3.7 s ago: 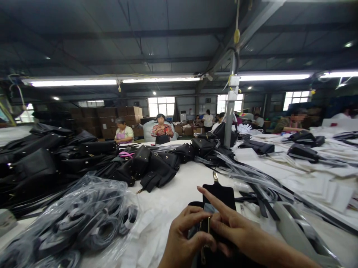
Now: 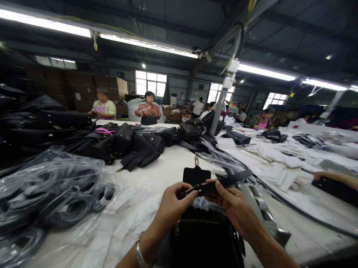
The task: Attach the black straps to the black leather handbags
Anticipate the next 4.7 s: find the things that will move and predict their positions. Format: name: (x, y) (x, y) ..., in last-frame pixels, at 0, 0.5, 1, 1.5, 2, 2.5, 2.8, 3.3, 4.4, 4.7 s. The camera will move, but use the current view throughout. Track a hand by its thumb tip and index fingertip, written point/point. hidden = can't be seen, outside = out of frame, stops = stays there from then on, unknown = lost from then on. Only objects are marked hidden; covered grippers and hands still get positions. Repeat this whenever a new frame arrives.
black strap with plastic wrap: (215, 185) (220, 185) (230, 184) (229, 187) (233, 182) (224, 182) (215, 192) (203, 193) (206, 184) (218, 179)
left hand: (198, 191)/(195, 193) (197, 191)/(194, 194) (195, 192)/(192, 194) (196, 193)/(193, 195) (199, 195)/(196, 190) (188, 191)/(187, 181) (191, 193)/(190, 184) (192, 194)/(194, 185) (185, 204)/(187, 193) (185, 205)/(186, 194)
right hand: (216, 182)/(206, 183) (209, 190)/(203, 184) (218, 184)/(213, 181) (215, 189)/(211, 184) (213, 185)/(210, 182) (263, 157)/(253, 157) (222, 187)/(233, 200) (197, 203)/(192, 184) (213, 161)/(212, 161) (269, 128)/(261, 131)

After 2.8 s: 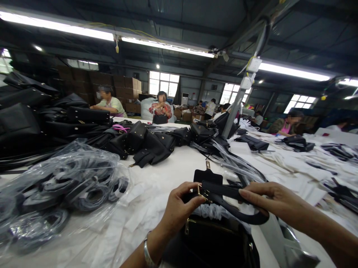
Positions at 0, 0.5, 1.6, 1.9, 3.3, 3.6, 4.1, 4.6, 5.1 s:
black strap with plastic wrap: (232, 199) (217, 199) (222, 189) (235, 185) (200, 215) (198, 214) (198, 212) (184, 209) (188, 212)
left hand: (205, 197)/(203, 187) (205, 198)/(208, 189) (198, 208)/(199, 197) (197, 209)/(198, 197) (203, 224)/(199, 211) (201, 221)/(197, 208) (190, 217)/(193, 205) (146, 210)/(143, 204) (157, 214)/(160, 205)
right hand: (241, 195)/(252, 210) (212, 209)/(206, 188) (233, 166)/(229, 166) (303, 135)/(292, 137) (198, 210)/(212, 222) (202, 208)/(213, 223) (200, 223)/(199, 208) (207, 213)/(206, 211) (205, 207)/(198, 204)

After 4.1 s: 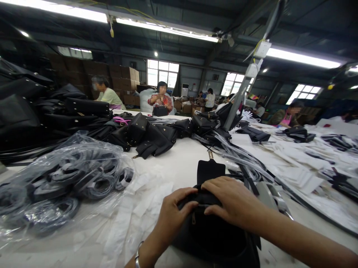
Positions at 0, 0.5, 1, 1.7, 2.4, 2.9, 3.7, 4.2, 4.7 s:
black leather handbag: (215, 234) (215, 234) (215, 234) (217, 239) (225, 246) (225, 249) (225, 249) (225, 246) (226, 249)
black strap with plastic wrap: (204, 198) (190, 196) (195, 198) (210, 197) (224, 203) (226, 203) (228, 203) (229, 206) (231, 206)
left hand: (196, 203)/(199, 192) (154, 198)/(150, 192) (164, 200)/(166, 193) (196, 209)/(195, 207) (209, 221)/(209, 221) (211, 217)/(212, 216) (213, 220)/(209, 215) (210, 225)/(209, 219) (212, 225)/(209, 219)
right hand: (206, 208)/(205, 195) (213, 199)/(212, 198) (211, 193)/(205, 191) (195, 207)/(195, 208) (215, 218)/(213, 217) (215, 221)/(211, 217) (215, 221)/(208, 210) (214, 221)/(210, 213) (216, 225)/(209, 215)

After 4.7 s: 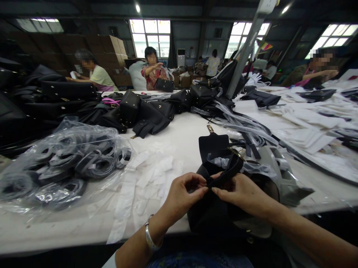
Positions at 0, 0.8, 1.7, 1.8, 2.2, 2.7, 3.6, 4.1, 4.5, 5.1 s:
black leather handbag: (221, 210) (231, 218) (299, 220) (299, 220) (302, 225) (291, 220) (303, 240) (310, 261) (267, 245) (249, 236)
black strap with plastic wrap: (228, 171) (227, 174) (235, 149) (238, 148) (266, 140) (256, 123) (266, 132) (252, 137) (235, 140) (239, 155)
left hand: (208, 190)/(206, 185) (209, 194)/(204, 185) (241, 195)/(237, 180) (238, 207)/(235, 183) (248, 153)/(238, 170) (241, 136)/(227, 152) (218, 138)/(208, 147) (229, 134)/(228, 124) (215, 154)/(208, 126) (218, 153)/(226, 156)
right hand: (212, 190)/(206, 182) (214, 194)/(206, 187) (247, 151)/(229, 150) (256, 142)/(239, 143) (273, 136)/(267, 133) (279, 124)/(269, 130) (308, 114)/(269, 142) (275, 128)/(256, 136) (257, 137)/(239, 129) (236, 160)/(226, 134)

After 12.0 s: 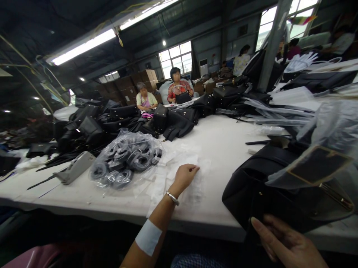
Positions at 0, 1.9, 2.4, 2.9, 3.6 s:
small clear plastic sleeve: (197, 179) hidden hidden (203, 252) (210, 264)

